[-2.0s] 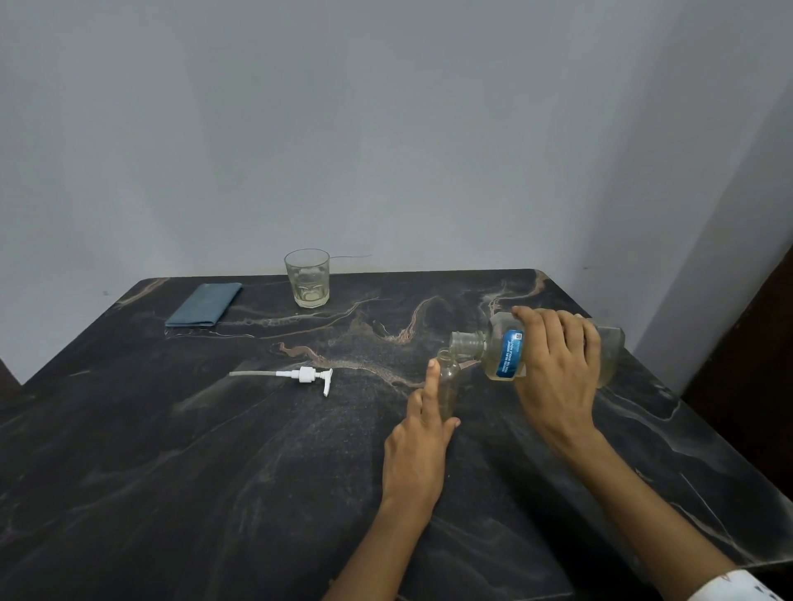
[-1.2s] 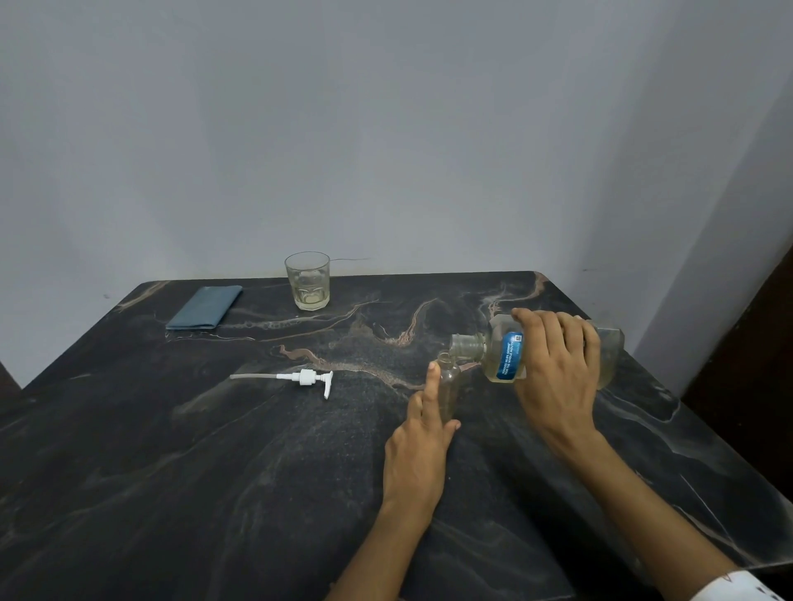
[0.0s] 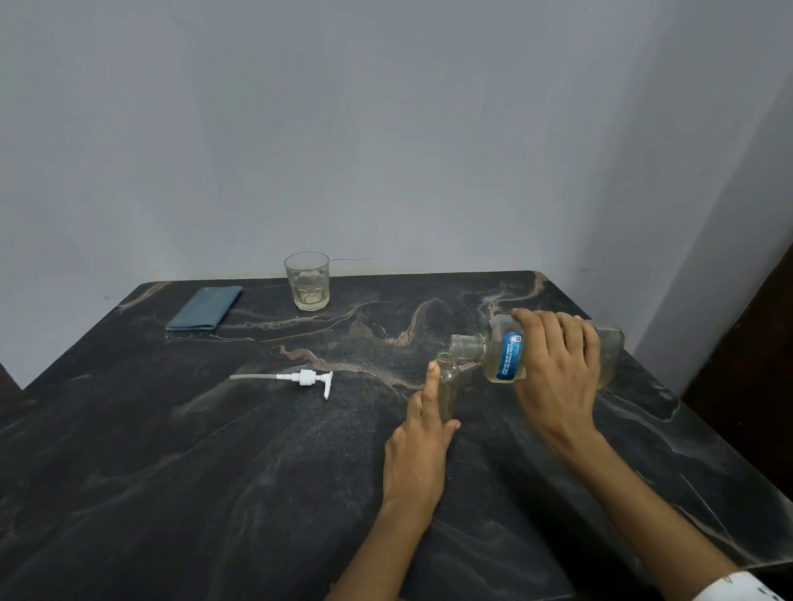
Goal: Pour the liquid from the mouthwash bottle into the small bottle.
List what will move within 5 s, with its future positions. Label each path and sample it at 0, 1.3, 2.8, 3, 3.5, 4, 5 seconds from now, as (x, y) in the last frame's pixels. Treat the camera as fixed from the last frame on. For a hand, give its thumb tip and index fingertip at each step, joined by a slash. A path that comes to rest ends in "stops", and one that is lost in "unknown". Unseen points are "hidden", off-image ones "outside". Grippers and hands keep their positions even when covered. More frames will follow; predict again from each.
clear mouthwash bottle with blue label: (544, 349) (543, 349) (542, 352) (541, 354) (540, 355) (539, 370) (524, 368)
right hand: (521, 370)/(526, 310) (519, 369)/(526, 311) (529, 385)/(528, 318) (526, 389)/(525, 320) (526, 389)/(525, 321) (518, 406)/(530, 335) (491, 387)/(511, 332)

